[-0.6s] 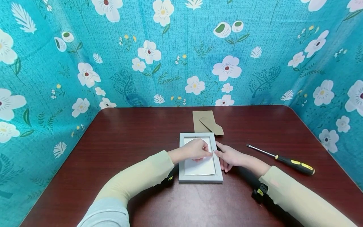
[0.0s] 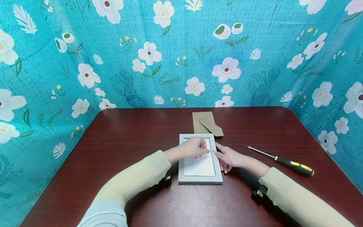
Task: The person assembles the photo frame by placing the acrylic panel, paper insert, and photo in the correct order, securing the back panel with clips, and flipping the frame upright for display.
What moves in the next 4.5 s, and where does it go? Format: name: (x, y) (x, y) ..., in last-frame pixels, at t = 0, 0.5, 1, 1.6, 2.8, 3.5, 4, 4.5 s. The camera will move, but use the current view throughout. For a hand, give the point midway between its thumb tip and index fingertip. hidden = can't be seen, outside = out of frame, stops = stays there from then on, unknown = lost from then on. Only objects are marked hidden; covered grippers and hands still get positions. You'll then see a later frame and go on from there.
left hand: (209, 152) (181, 128) (187, 139) (188, 140) (185, 137) stops
right hand: (217, 147) (217, 147) (217, 147) (217, 148) (216, 147) (223, 122) (216, 118) (214, 119)

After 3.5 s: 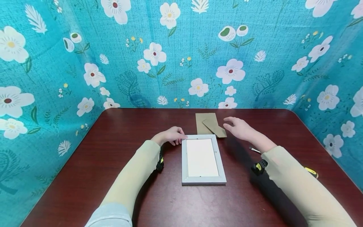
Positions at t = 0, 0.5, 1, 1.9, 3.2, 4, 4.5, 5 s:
brown back panel with stand: (208, 124) (208, 124) (208, 125) (208, 124) (218, 117) (216, 122) (215, 130) (211, 140)
right hand: (227, 123) (219, 119) (218, 120) (214, 129) (226, 119) (224, 125) (224, 133) (219, 144)

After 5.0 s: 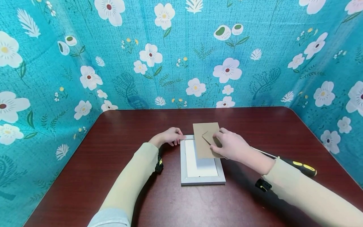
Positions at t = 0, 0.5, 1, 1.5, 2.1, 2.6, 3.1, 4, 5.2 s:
brown back panel with stand: (209, 140) (202, 152) (202, 156) stops
right hand: (216, 144) (210, 155) (208, 160) (207, 160) (206, 160) (206, 161) (205, 161) (208, 161) (221, 154)

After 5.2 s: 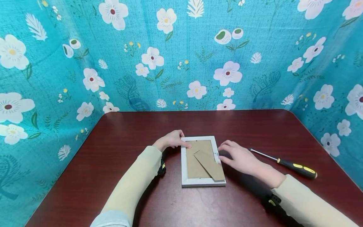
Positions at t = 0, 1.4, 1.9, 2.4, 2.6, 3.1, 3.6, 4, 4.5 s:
black and yellow screwdriver: (285, 163) (285, 163) (284, 162) (285, 163) (285, 163) (285, 162) (285, 161) (280, 157) (270, 150)
right hand: (222, 155) (282, 160) (281, 164) (281, 164) (282, 164) (284, 164) (283, 163) (278, 157) (268, 151)

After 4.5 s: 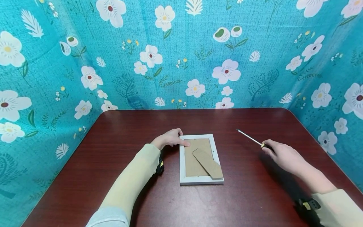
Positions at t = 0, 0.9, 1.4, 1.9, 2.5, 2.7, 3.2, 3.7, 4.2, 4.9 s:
black and yellow screwdriver: (268, 149) (248, 164) (245, 167) (243, 167) (243, 167) (243, 166) (243, 165) stops
right hand: (266, 149) (241, 159) (238, 164) stops

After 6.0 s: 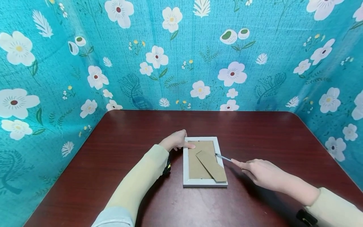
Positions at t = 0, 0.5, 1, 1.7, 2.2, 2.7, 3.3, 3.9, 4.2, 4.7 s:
black and yellow screwdriver: (247, 167) (246, 165) (245, 164) (243, 153) (232, 146) (230, 145) (230, 146) (228, 145) (228, 147) (227, 152)
right hand: (240, 167) (241, 165) (241, 164) (239, 154) (224, 147) (222, 146) (221, 147) (221, 147) (221, 148) (224, 150)

